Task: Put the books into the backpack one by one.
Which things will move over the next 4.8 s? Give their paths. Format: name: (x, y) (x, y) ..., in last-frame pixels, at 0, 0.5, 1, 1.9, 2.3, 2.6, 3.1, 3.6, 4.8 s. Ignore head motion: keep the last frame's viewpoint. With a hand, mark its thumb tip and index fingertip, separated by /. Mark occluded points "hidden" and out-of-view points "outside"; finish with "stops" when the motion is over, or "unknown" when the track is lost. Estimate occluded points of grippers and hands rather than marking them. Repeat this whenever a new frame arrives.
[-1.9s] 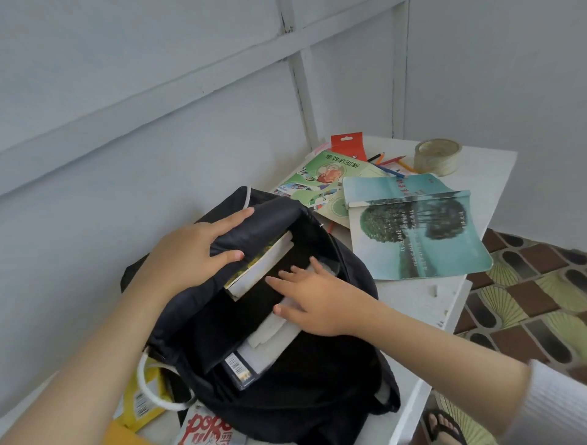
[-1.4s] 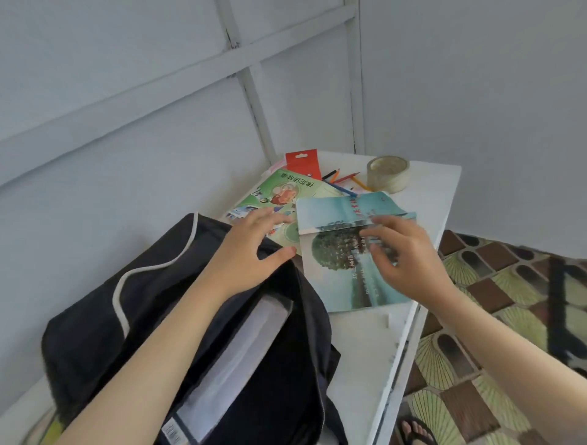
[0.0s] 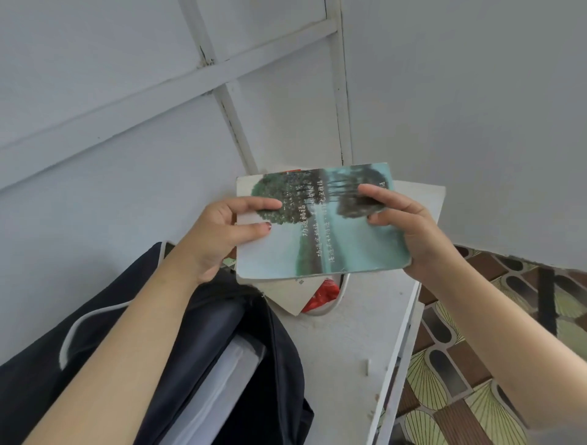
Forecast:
teal book with tree cover: (319, 223) (316, 291) (311, 362) (271, 433) (222, 413) (178, 382) (136, 364) (127, 376) (134, 377)
black backpack: (174, 362) (174, 362) (177, 401) (180, 393) (193, 396) (190, 401) (190, 409) (188, 413) (174, 407)
left hand: (268, 225)/(279, 204) (229, 304)/(221, 253) (107, 403)/(132, 386) (116, 406)/(125, 346) (101, 366)/(112, 319) (82, 363)/(89, 312) (75, 369)/(83, 320) (74, 374)/(80, 322) (111, 373)/(106, 312)
right hand: (366, 223)/(356, 190) (366, 287)/(353, 243) (365, 357)/(348, 306) (317, 395)/(298, 359) (272, 380)/(253, 347) (220, 376)/(208, 333) (133, 378)/(156, 322) outside/(121, 390) (191, 393)/(175, 374)

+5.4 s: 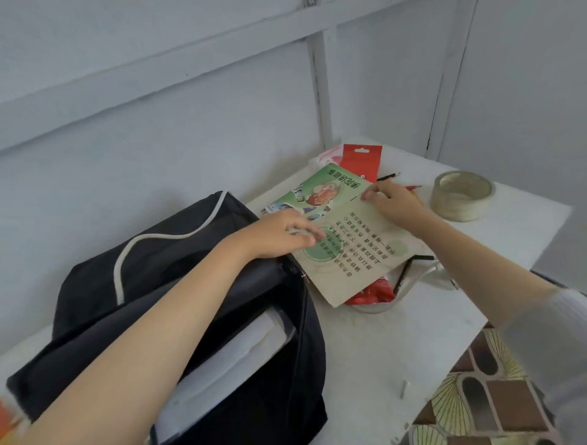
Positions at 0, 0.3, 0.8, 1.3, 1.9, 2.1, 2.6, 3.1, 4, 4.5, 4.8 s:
green and cream book with Chinese text: (344, 234) (354, 234) (345, 198) (340, 182) (328, 284) (341, 318) (327, 395) (251, 399) (174, 326) (170, 321) (178, 310)
black backpack: (188, 330) (188, 330) (188, 330) (188, 330) (188, 330) (188, 330) (196, 351) (199, 362) (205, 356) (204, 361) (208, 362)
left hand: (316, 239)/(329, 233) (327, 243)/(337, 239) (310, 216)/(314, 197) (293, 182)/(296, 155) (252, 284)/(263, 233) (231, 363)/(226, 295) (161, 356)/(182, 339) (117, 318)/(145, 278) (116, 322)/(139, 286) (117, 320)/(139, 284) (117, 324)/(135, 293)
right hand: (364, 194)/(359, 201) (364, 182)/(360, 187) (374, 152)/(369, 150) (398, 157)/(396, 146) (401, 303)/(395, 227) (408, 360)/(410, 267) (388, 424)/(385, 335) (314, 403)/(318, 339) (191, 342)/(225, 290) (168, 370)/(201, 299) (182, 341)/(198, 289)

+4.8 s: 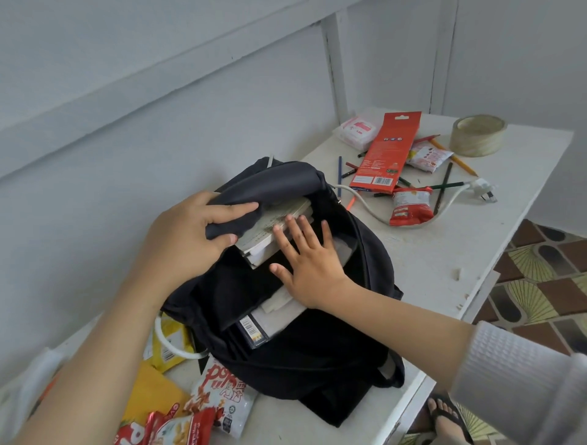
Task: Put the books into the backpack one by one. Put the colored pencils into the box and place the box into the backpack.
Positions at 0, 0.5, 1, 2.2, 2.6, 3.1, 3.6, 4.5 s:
green and cream book with Chinese text: (271, 229) (296, 237) hidden hidden hidden hidden hidden hidden
black backpack: (283, 292) (274, 289) (272, 269) stops
red colored pencil box: (387, 151) (387, 151) (387, 151) (423, 125) (452, 137) (541, 138) (567, 158) (503, 192)
left hand: (238, 230)/(260, 194) (280, 262)/(298, 237) (388, 156)/(383, 124) (413, 127)/(423, 92) (469, 138)/(447, 130) (563, 180)/(531, 131) outside/(566, 149) (527, 221)/(501, 176)
right hand: (272, 260)/(277, 221) (331, 263)/(315, 237) (427, 149)/(416, 141) (450, 84)/(460, 45) (479, 108)/(485, 56) (549, 120)/(565, 66) (576, 121)/(573, 109) (533, 149)/(514, 145)

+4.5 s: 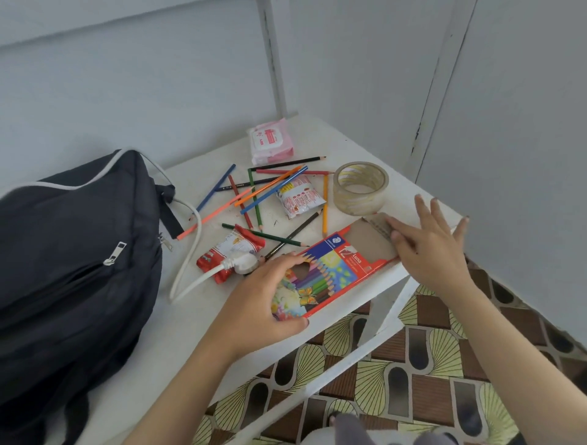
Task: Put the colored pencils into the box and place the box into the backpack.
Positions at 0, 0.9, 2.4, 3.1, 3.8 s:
red colored pencil box: (326, 273) (289, 268) (290, 277) stops
yellow pencil: (326, 205) (326, 205) (367, 205) (363, 233) (342, 255)
dark green pencil: (263, 235) (263, 235) (266, 204) (312, 189) (331, 201)
left hand: (311, 320)/(308, 258) (268, 315)/(273, 256) (267, 204)/(272, 196) (315, 170)/(316, 160) (339, 173)/(340, 164)
right hand: (395, 228)/(387, 215) (345, 236)/(344, 213) (393, 165)/(399, 145) (387, 205)/(395, 189) (376, 236)/(348, 244)

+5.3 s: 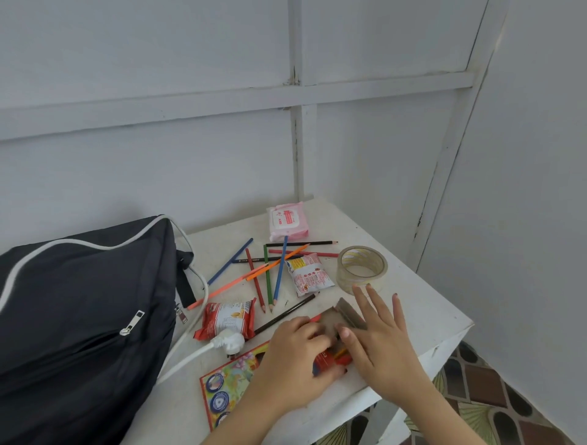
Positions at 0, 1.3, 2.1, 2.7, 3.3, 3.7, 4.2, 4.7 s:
red colored pencil box: (261, 376) (325, 358) (325, 358) (325, 358) (325, 358) (325, 358) (325, 358) (327, 352)
dark brown pencil: (285, 314) (348, 267) (361, 323) (348, 342) stops
orange pencil: (278, 261) (282, 243) (317, 265) (336, 276) (362, 299) (360, 305) (353, 317) (347, 322)
left hand: (347, 368)/(337, 346) (257, 262)/(262, 262) (322, 308)/(322, 304) (329, 321)/(331, 290) (339, 324)/(339, 320) (338, 329)/(341, 302) (334, 348)/(330, 346) (339, 353)/(342, 342)
right hand: (343, 324)/(333, 333) (390, 268)/(388, 270) (380, 285)/(391, 280) (382, 326)/(352, 305) (385, 292)/(390, 257) (395, 280)/(379, 268) (396, 300)/(381, 282) (379, 324)/(360, 309)

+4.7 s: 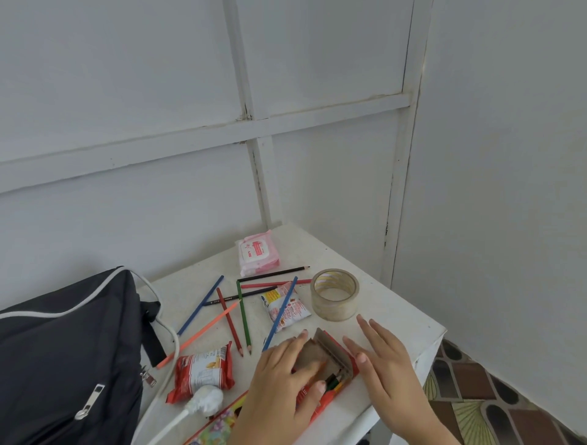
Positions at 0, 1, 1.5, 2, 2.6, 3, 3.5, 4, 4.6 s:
red colored pencil box: (307, 395) (249, 419) stops
orange pencil: (324, 357) (312, 373) stops
light blue pencil: (281, 313) (278, 318) (321, 327) (354, 321) (330, 370) (323, 378) stops
green pencil: (244, 317) (242, 316) (258, 323) (266, 279) (288, 313) (316, 301) (330, 335) (323, 349) (312, 371)
left hand: (323, 388)/(325, 375) (242, 319)/(264, 310) (247, 335)/(257, 326) (266, 288)/(269, 279) (288, 296)/(288, 283) (316, 318)/(318, 287) (318, 346)/(327, 333) (318, 384)/(318, 370) (243, 319)/(251, 304)
right hand: (357, 350)/(338, 336) (279, 356)/(269, 351) (333, 307)/(344, 277) (361, 303)/(372, 269) (351, 348)/(343, 347) (356, 367)/(333, 358) (359, 357)/(339, 337) (349, 365)/(332, 326) (305, 320)/(299, 315)

